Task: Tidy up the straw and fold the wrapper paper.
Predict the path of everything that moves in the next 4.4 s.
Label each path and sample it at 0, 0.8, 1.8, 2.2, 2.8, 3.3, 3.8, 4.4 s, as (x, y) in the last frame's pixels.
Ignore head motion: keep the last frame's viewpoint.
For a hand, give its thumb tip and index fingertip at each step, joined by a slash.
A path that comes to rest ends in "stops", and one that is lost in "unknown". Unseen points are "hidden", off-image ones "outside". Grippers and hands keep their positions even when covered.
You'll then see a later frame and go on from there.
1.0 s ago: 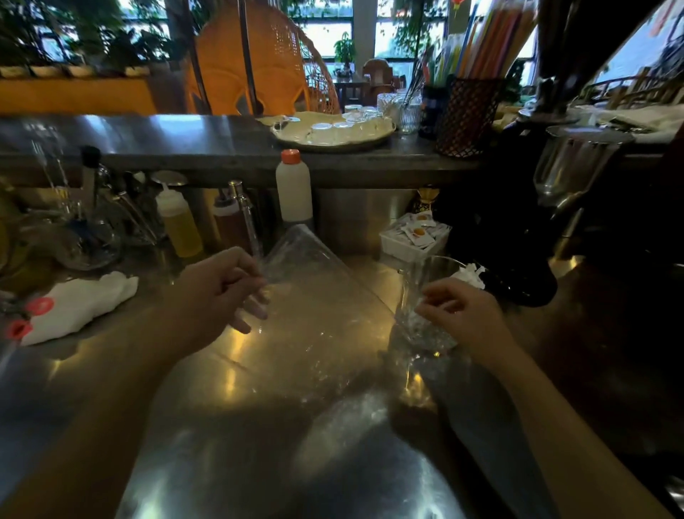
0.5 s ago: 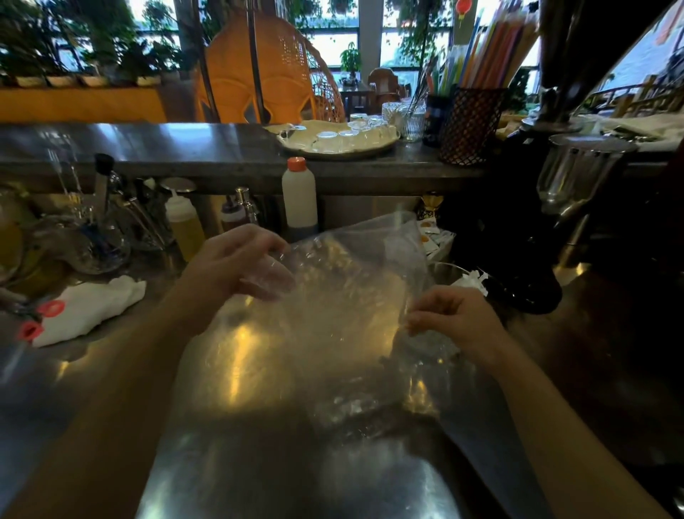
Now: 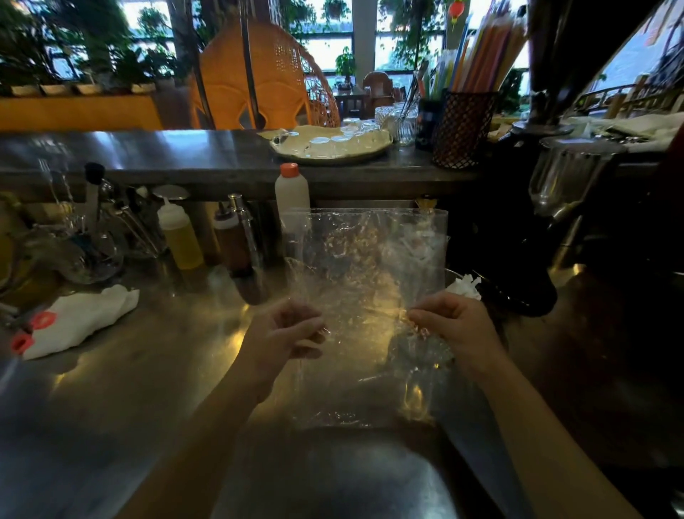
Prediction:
clear plastic wrapper: (366, 318) (365, 330) (388, 376) (375, 340) (343, 383) (321, 351) (308, 320) (309, 326)
left hand: (323, 323)/(322, 318) (312, 317)/(319, 313) (388, 374)/(385, 319) (360, 333)/(361, 323) (326, 375)/(311, 358) (290, 358)/(291, 346) (288, 326)/(284, 314) (283, 326)/(282, 320)
right hand: (411, 315)/(410, 309) (428, 331)/(420, 319) (405, 319)/(396, 286) (405, 302)/(416, 249) (371, 364)/(373, 348) (350, 339)/(346, 326) (326, 316)/(329, 313) (332, 317)/(333, 316)

